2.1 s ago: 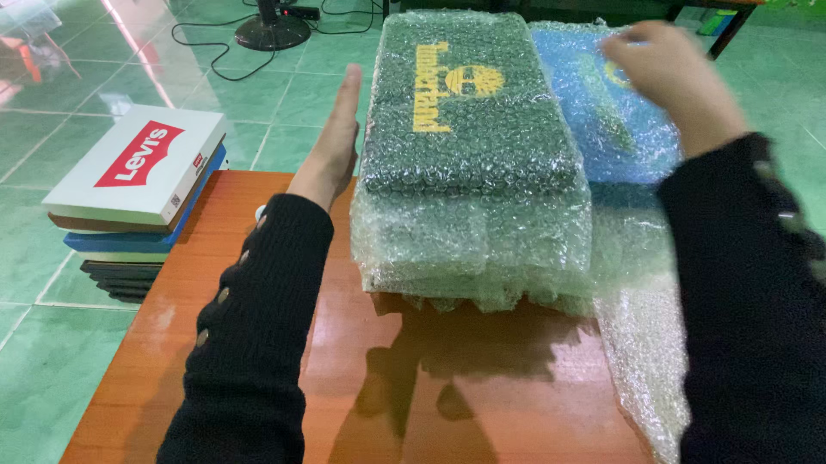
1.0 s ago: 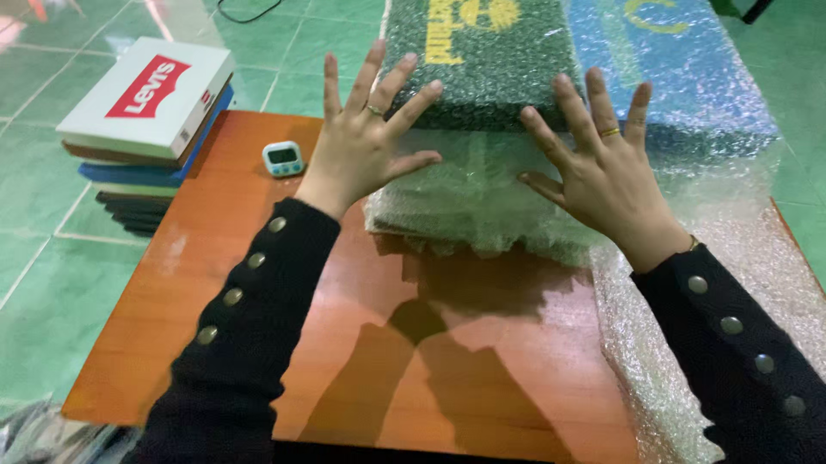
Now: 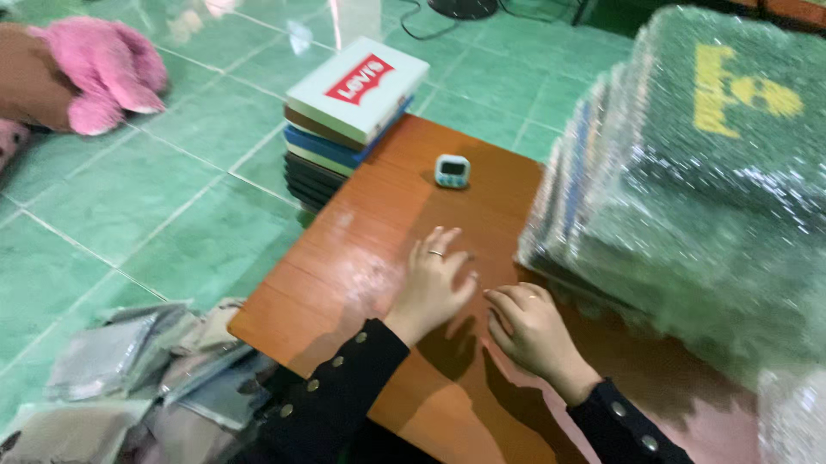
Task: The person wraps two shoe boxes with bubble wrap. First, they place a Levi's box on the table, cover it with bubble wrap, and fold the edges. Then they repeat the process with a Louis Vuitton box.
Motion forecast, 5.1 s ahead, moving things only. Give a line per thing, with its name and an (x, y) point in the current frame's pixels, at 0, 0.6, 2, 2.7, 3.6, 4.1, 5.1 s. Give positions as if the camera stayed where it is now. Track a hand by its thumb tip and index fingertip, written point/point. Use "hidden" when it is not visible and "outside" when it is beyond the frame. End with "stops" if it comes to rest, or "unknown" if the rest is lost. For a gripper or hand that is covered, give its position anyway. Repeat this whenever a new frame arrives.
white Levi's box with red logo: (359, 85) (342, 82) (518, 419) (598, 438) stops
left hand: (471, 276)/(467, 255) (359, 149)/(364, 120) outside/(374, 458) outside/(504, 436) (564, 454)/(572, 404) (524, 389)/(521, 352) (526, 409)/(531, 385)
right hand: (491, 315)/(488, 294) (382, 148)/(392, 145) outside/(608, 431) outside (547, 445)/(563, 396) (613, 431)/(660, 398) (582, 412)/(607, 382)

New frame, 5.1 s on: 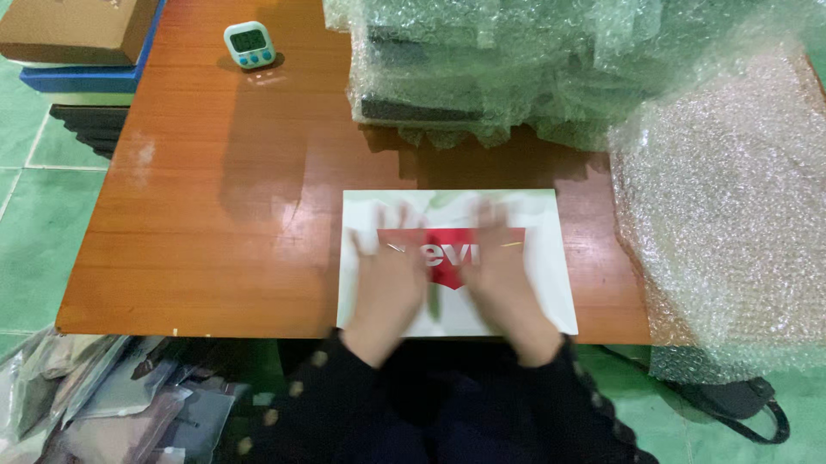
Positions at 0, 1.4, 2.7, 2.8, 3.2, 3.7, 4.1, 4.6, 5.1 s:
left hand: (418, 275)/(419, 253) (341, 287)/(324, 258) (441, 323)/(435, 284) (418, 315)/(409, 279) (368, 292)/(344, 255) (396, 272)/(369, 234) (418, 261)/(394, 216) (361, 246)/(332, 221) (415, 268)/(404, 233)
right hand: (453, 254)/(467, 219) (535, 289)/(576, 259) (441, 331)/(466, 282) (457, 329)/(486, 275) (499, 302)/(539, 255) (511, 276)/(552, 230) (410, 266)/(415, 213) (531, 234)/(567, 208) (451, 270)/(471, 226)

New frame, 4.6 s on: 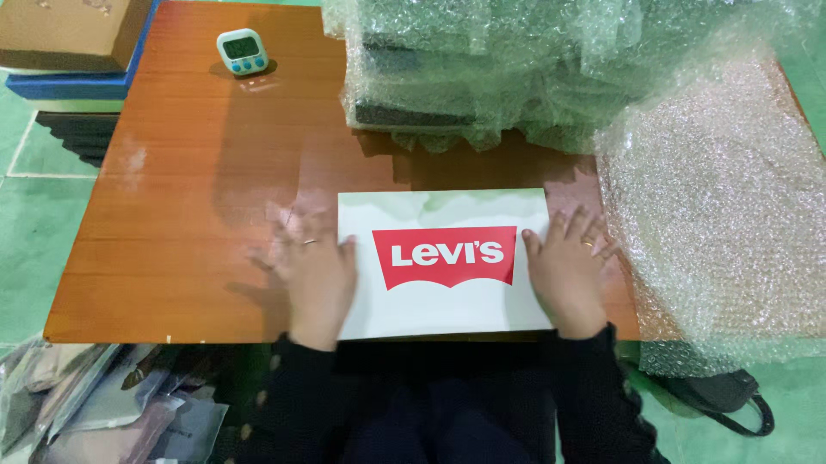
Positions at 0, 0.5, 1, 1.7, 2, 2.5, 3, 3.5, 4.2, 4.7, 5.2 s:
white Levi's box with red logo: (445, 260) (445, 260) (450, 262) (477, 247) (479, 252) (478, 247) (478, 247) (478, 247) (475, 245) (478, 261) (456, 272)
left hand: (357, 242)/(328, 218) (410, 263)/(399, 229) (364, 262)/(328, 227) (428, 250)/(425, 248) (503, 257)/(507, 203) (464, 258)/(443, 193) (469, 284)/(471, 223) (343, 238)/(314, 187) (291, 218)/(279, 217) (293, 269)/(327, 269) (343, 308)/(338, 310)
right hand: (523, 229)/(557, 203) (446, 264)/(465, 222) (539, 262)/(572, 235) (560, 270)/(594, 239) (602, 267)/(670, 236) (540, 255)/(569, 194) (486, 278)/(514, 217) (645, 251)/(677, 208) (664, 241)/(665, 209) (658, 293)/(619, 259) (570, 336)/(574, 302)

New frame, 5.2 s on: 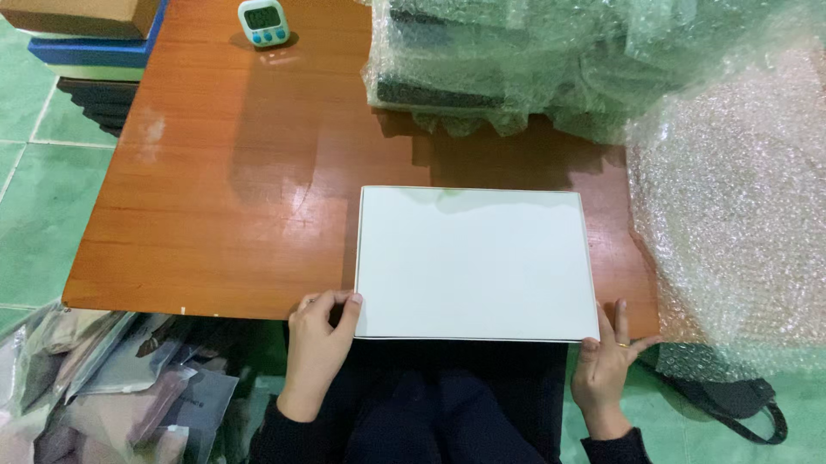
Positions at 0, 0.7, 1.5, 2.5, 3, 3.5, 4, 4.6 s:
white Levi's box with red logo: (474, 263) (471, 264) (471, 264) (471, 264) (471, 264) (472, 273) (508, 251) (512, 256)
left hand: (356, 295)/(350, 296) (415, 311)/(408, 272) (431, 257)/(423, 218) (349, 282)/(319, 256) (469, 243)/(470, 196) (374, 240)/(356, 221) (362, 266)/(331, 238) (491, 274)/(484, 209)
right hand: (592, 336)/(596, 301) (503, 325)/(527, 272) (462, 266)/(482, 217) (569, 307)/(612, 273) (463, 237)/(469, 194) (575, 259)/(601, 231) (616, 279)/(669, 260) (673, 293)/(725, 256)

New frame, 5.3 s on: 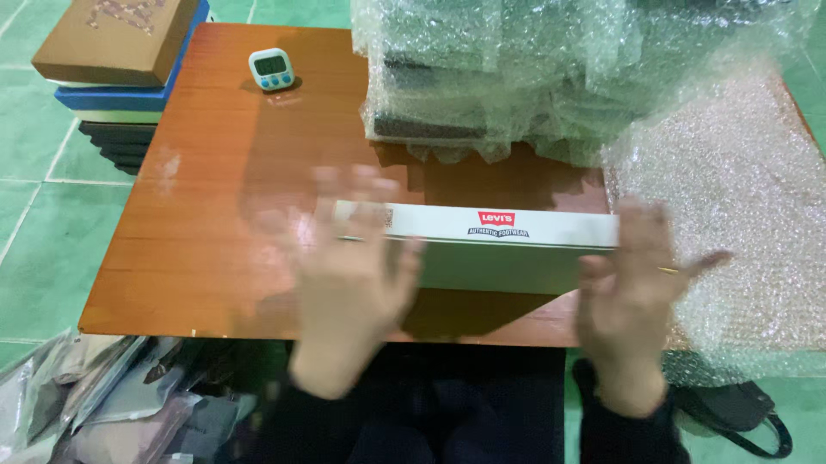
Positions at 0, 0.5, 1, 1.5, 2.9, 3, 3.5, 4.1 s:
white Levi's box with red logo: (485, 250) (485, 250) (486, 251) (487, 242) (460, 285) stops
left hand: (413, 240)/(382, 183) (391, 246)/(376, 200) (313, 265)/(360, 242) (293, 254)/(322, 191) (338, 278)/(350, 273) (344, 278)/(349, 273) (455, 304)/(448, 264) (423, 260)/(409, 218)
right hand: (597, 249)/(611, 203) (624, 250)/(655, 203) (635, 294)/(597, 243) (709, 295)/(664, 219) (594, 298)/(570, 293) (583, 297)/(569, 288) (441, 302)/(454, 258) (504, 255)/(532, 216)

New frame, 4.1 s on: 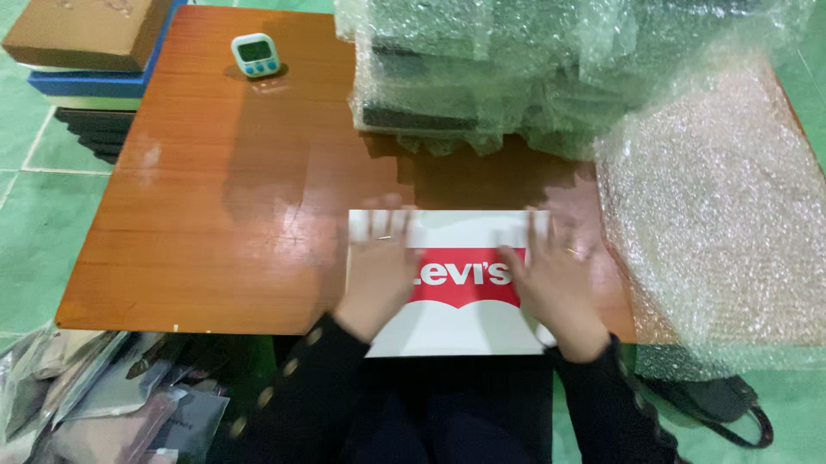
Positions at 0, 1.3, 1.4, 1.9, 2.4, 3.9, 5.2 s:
left hand: (419, 253)/(406, 209) (355, 218)/(342, 214) (428, 288)/(419, 254) (421, 337)/(400, 277) (387, 362)/(381, 301) (416, 246)/(396, 209) (441, 291)/(434, 256)
right hand: (503, 250)/(532, 210) (543, 202)/(558, 193) (489, 250)/(507, 212) (547, 296)/(583, 261) (518, 365)/(519, 307) (489, 261)/(507, 220) (449, 282)/(446, 243)

